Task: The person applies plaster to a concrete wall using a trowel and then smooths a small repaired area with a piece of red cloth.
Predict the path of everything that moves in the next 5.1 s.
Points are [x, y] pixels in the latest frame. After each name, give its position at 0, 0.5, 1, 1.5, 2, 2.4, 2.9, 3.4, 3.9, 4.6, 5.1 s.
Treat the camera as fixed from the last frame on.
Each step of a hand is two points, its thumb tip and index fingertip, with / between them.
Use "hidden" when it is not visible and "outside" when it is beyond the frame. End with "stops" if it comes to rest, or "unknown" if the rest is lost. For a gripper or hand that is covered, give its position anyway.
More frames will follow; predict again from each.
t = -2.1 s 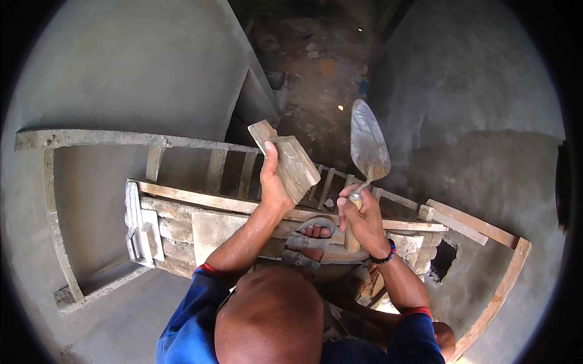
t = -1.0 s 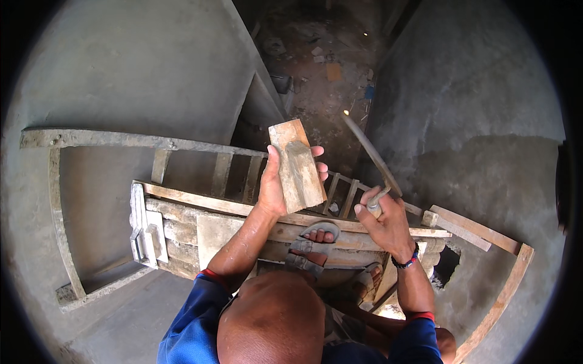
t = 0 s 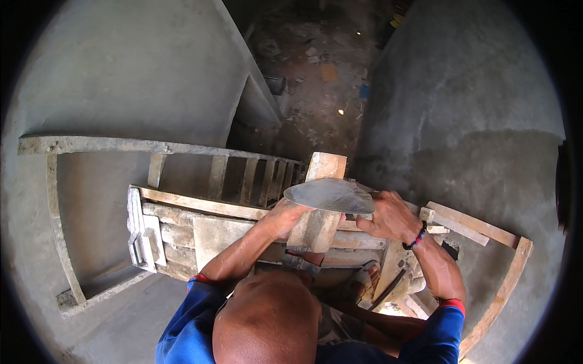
metal trowel with wooden handle: [335, 196] [356, 203] [339, 219] [337, 219] [338, 190] [336, 188] [343, 182] [357, 221] [340, 182] [330, 201] [366, 162]
small wooden float: [317, 211] [316, 192] [322, 191] [321, 189] [308, 204] [315, 202] [314, 201] [314, 196] [316, 203] [316, 221] [317, 210]
left hand: [317, 202]/[333, 188] [321, 196]/[340, 176] [330, 210]/[342, 187] [325, 211]/[337, 188] [314, 206]/[326, 188] [323, 199]/[336, 180] [322, 196]/[334, 180] [324, 197]/[334, 176] [322, 201]/[334, 186] [320, 201]/[327, 193] [322, 198]/[335, 184]
right hand: [361, 223]/[359, 208] [362, 229]/[364, 221] [356, 239]/[354, 211] [356, 234]/[351, 210] [354, 222]/[356, 208] [351, 225]/[349, 213] [358, 220]/[357, 211] [354, 232]/[355, 226] [354, 225]/[356, 220] [357, 220]/[364, 211] [375, 197]/[379, 190]

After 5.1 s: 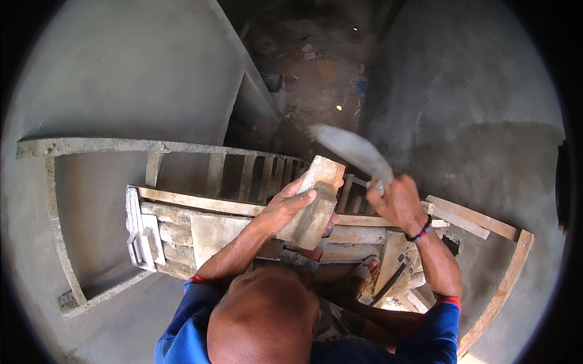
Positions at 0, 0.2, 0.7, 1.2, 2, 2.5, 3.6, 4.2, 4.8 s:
metal trowel with wooden handle: [362, 155] [330, 194] [367, 152] [352, 160] [402, 148] [351, 159] [335, 201] [338, 212] [362, 174]
small wooden float: [312, 203] [315, 219] [314, 207] [310, 202] [319, 172] [285, 158] [281, 165] [286, 178] [277, 168]
left hand: [317, 191]/[330, 177] [325, 196]/[333, 181] [315, 197]/[327, 173] [312, 200]/[321, 176] [244, 158]/[309, 164] [284, 156]/[294, 141] [288, 160]/[290, 149] [288, 173]/[297, 163] [285, 183]/[284, 160]
right hand: [372, 190]/[376, 183] [358, 212]/[360, 196] [378, 184]/[381, 179] [375, 185]/[382, 182] [362, 180]/[367, 181] [330, 199]/[335, 200] [361, 215]/[365, 197] [371, 214]/[372, 203] [363, 225]/[373, 228]

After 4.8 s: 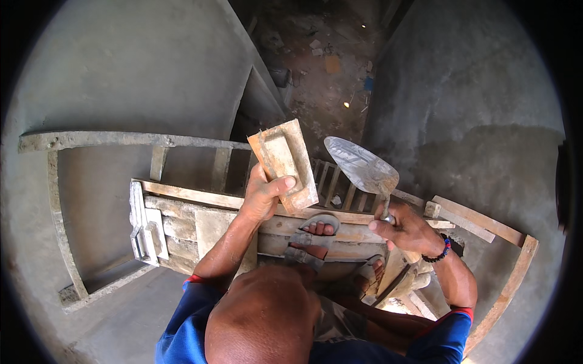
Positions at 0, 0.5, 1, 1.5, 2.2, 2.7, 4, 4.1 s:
metal trowel with wooden handle: [370, 172] [343, 176] [334, 196] [324, 207] [363, 156] [344, 161] [342, 198] [342, 198]
small wooden float: [283, 165] [287, 165] [269, 143] [276, 146] [292, 144] [300, 163] [296, 167] [296, 167]
left hand: [291, 180]/[290, 156] [302, 179]/[298, 157] [268, 147]/[270, 123] [245, 140]/[281, 134] [282, 156]/[287, 124] [281, 155]/[298, 135] [286, 155]/[300, 153] [287, 155]/[299, 153]
right hand: [370, 225]/[379, 228] [345, 222]/[353, 228] [344, 243]/[352, 242] [345, 227]/[352, 213] [339, 215]/[348, 212] [312, 213]/[313, 182] [368, 218]/[371, 198] [368, 218]/[372, 198]

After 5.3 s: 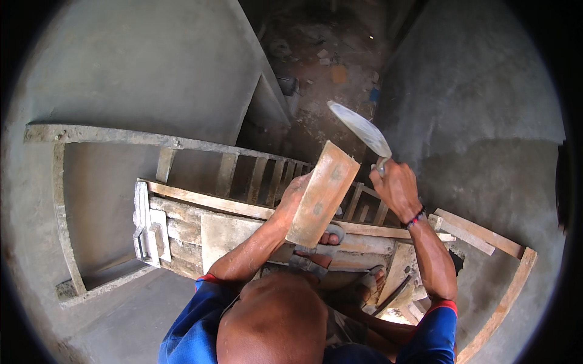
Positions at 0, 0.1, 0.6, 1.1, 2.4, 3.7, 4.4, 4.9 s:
metal trowel with wooden handle: [368, 136] [359, 152] [385, 141] [377, 159] [489, 205] [502, 319] [479, 295] [452, 298]
small wooden float: [322, 194] [310, 185] [320, 196] [308, 169] hidden hidden hidden hidden
left hand: [320, 174]/[329, 176] [310, 172]/[321, 172] [311, 176]/[337, 177] [304, 166]/[308, 158] [427, 175]/[426, 170] [470, 247]/[466, 245] [454, 234]/[449, 233] [415, 191]/[415, 194]
right hand: [371, 175]/[379, 177] [366, 186]/[372, 182] [354, 190]/[354, 184] [342, 198]/[343, 193] [482, 245]/[488, 235] [478, 330]/[472, 332] [452, 317]/[452, 319] [424, 320]/[428, 317]

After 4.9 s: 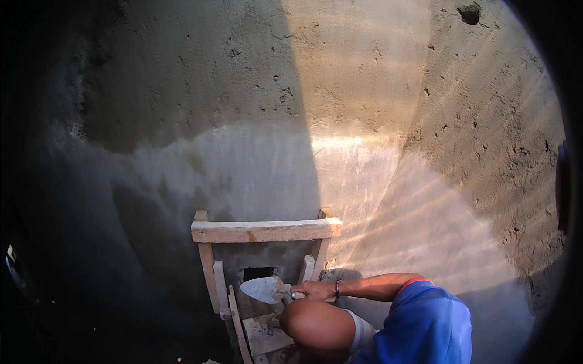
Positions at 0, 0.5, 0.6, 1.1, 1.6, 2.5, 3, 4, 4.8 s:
metal trowel with wooden handle: [268, 290] [262, 311] [263, 316] [260, 323] [252, 332] [146, 153] [127, 153] [131, 145] [119, 186]
right hand: [296, 306]/[294, 298] [293, 320]/[286, 315] [294, 321]/[287, 316] [294, 325]/[286, 320] [291, 327]/[282, 323] [155, 184]/[157, 169] [140, 183]/[142, 170] [145, 170]/[146, 158] [132, 200]/[130, 189]

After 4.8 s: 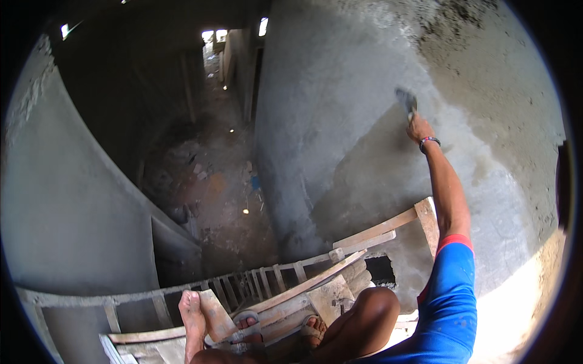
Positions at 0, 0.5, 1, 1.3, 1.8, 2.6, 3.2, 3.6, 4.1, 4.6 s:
metal trowel with wooden handle: [408, 104] [376, 133] [305, 217] [295, 228] [280, 239] [257, 258] [239, 254] [199, 249] [56, 252] [33, 258]
small wooden float: [217, 315] [215, 323] [197, 361] outside outside outside stops
left hand: [194, 292]/[197, 304] [197, 304]/[202, 309] [183, 338]/[186, 345] [169, 357]/[172, 360] [153, 359]/[153, 359] outside unknown
right hand: [407, 124]/[412, 117] [386, 132]/[386, 122] [332, 227]/[329, 220] [324, 233]/[322, 226] [311, 241]/[311, 233] [288, 258]/[286, 249] [273, 254]/[275, 245] [228, 261]/[230, 256] [79, 272]/[75, 260] [52, 267]/[50, 258]

